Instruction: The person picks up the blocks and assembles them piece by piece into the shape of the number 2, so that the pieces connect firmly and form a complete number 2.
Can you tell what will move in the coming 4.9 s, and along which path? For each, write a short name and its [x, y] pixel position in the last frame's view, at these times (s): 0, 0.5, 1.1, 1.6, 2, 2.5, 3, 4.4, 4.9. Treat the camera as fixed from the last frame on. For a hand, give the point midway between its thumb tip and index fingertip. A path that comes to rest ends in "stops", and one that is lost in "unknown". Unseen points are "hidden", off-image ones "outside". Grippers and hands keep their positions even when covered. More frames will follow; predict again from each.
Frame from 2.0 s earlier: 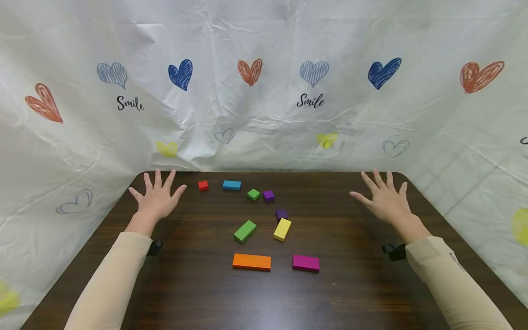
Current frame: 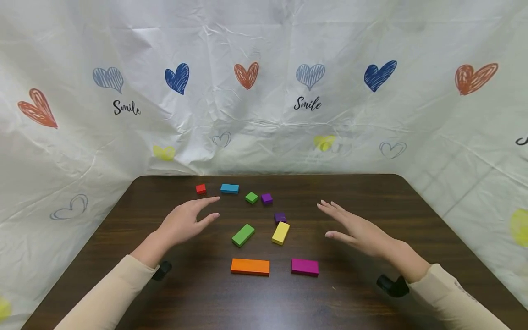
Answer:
magenta rectangular block: [304, 267] [304, 267] [304, 267] [304, 267] [305, 266] [303, 266] [299, 264] [292, 267] [289, 268]
left hand: [225, 208] [237, 228] [243, 252] [246, 264] [245, 266] [243, 269] [244, 269] [247, 269] [249, 269]
right hand: [329, 221] [315, 237] [312, 255] [313, 270] [312, 270] [310, 268] [307, 267] [299, 270] [298, 271]

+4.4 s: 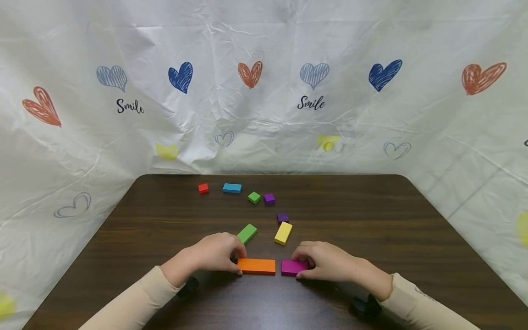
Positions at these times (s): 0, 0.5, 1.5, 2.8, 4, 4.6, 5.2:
left hand: [249, 269] [251, 270] [253, 270] [249, 243] [251, 233] [259, 236] [258, 237]

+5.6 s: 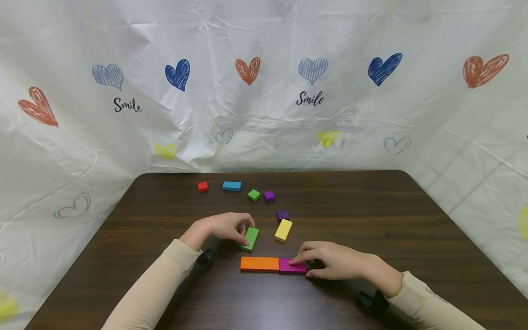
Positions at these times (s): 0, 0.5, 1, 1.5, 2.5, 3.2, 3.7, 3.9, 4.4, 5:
yellow rectangular block: [283, 230] [283, 230] [283, 230] [283, 230] [283, 230] [283, 230] [281, 231] [280, 230] [275, 226] [269, 224]
left hand: [257, 237] [259, 240] [262, 243] [262, 243] [258, 245] [250, 249] [251, 254] [252, 254] [254, 257] [255, 258]

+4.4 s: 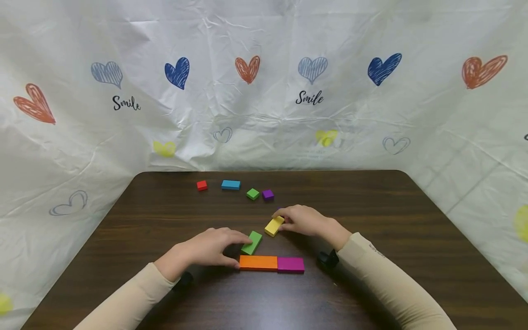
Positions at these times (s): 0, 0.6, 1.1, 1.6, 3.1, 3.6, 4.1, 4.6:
yellow rectangular block: [274, 225] [268, 224] [266, 224] stops
right hand: [283, 225] [279, 223] [276, 223] [276, 224] [274, 225] [273, 225] [272, 225] [275, 219]

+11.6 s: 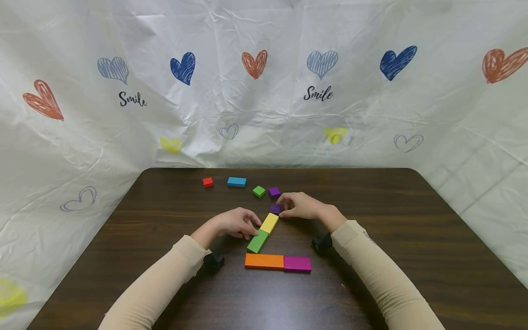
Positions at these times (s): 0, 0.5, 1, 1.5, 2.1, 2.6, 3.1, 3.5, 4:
right hand: [286, 211] [289, 192] [283, 190] [282, 192] [283, 194] stops

